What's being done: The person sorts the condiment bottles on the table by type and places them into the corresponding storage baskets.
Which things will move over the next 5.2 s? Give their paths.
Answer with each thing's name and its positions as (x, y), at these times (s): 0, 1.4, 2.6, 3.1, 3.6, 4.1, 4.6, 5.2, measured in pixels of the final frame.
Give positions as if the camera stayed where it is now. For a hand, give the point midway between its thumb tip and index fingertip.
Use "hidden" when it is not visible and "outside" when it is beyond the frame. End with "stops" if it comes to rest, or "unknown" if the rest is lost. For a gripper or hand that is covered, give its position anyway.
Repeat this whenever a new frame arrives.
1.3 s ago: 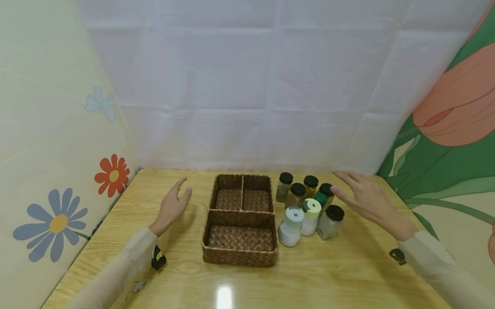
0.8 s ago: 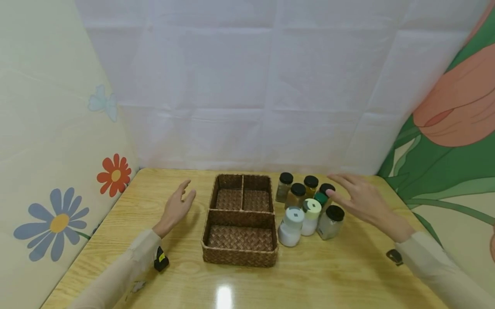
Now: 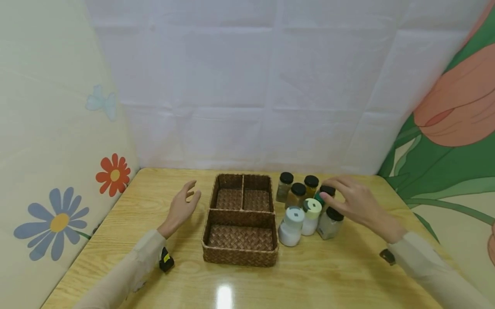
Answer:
left hand: (209, 186) (221, 190) stops
right hand: (331, 190) (316, 204) (297, 217) (297, 220) (298, 222) (297, 221) (297, 219) (297, 213)

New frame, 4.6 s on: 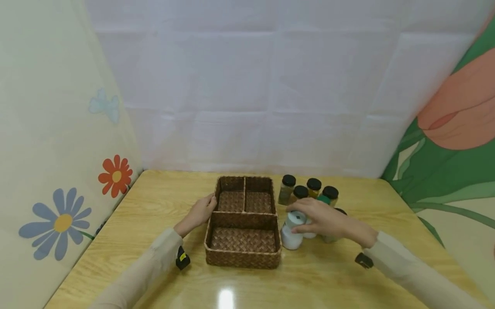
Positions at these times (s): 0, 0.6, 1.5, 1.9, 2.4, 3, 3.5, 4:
white shaker with light blue cap: (293, 231) (293, 226) (290, 209) (283, 203) (270, 193) (260, 185) (250, 180) (242, 177)
right hand: (298, 221) (299, 215) (297, 195) (289, 188) (275, 180) (265, 172) (255, 167) (245, 164)

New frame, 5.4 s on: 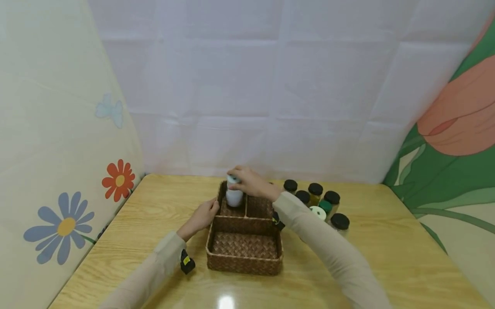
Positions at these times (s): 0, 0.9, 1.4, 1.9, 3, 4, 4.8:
right hand: (237, 181) (239, 184) (239, 185) (239, 184) (244, 184) (246, 187) (250, 192)

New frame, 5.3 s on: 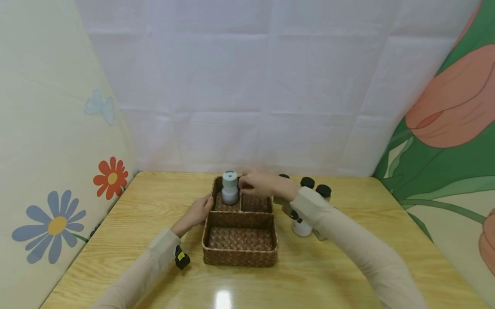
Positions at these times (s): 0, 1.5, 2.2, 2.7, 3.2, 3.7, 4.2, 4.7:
right hand: (250, 191) (261, 198) (265, 201) (272, 203) (280, 205) (283, 205) (291, 207) (298, 209)

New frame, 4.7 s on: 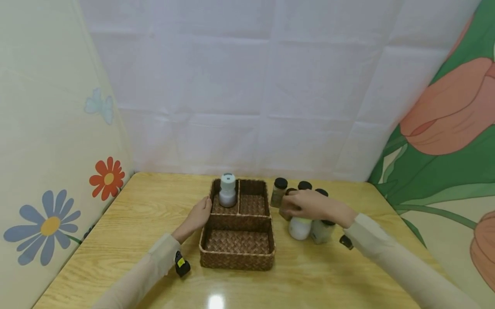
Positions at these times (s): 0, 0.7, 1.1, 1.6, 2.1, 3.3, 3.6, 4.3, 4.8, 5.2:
white shaker with pale yellow-green cap: (301, 226) (301, 226) (300, 223) (299, 222) (300, 222) (292, 216) (291, 213) (290, 206) (287, 199) (282, 195)
right hand: (295, 212) (302, 217) (307, 224) (309, 223) (307, 219) (303, 212) (301, 208) (296, 194) (293, 188) (287, 184)

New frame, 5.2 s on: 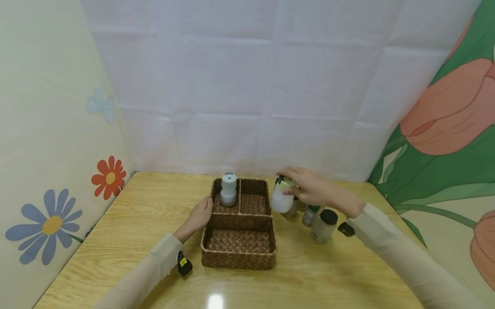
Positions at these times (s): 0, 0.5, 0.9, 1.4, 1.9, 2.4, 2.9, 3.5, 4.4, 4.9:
white shaker with pale yellow-green cap: (283, 195) (272, 191) (262, 191) (252, 191) (240, 192) (231, 193) (227, 196) (228, 199) stops
right hand: (288, 183) (276, 180) (266, 180) (253, 181) (242, 183) (233, 185) (229, 191) (230, 196) stops

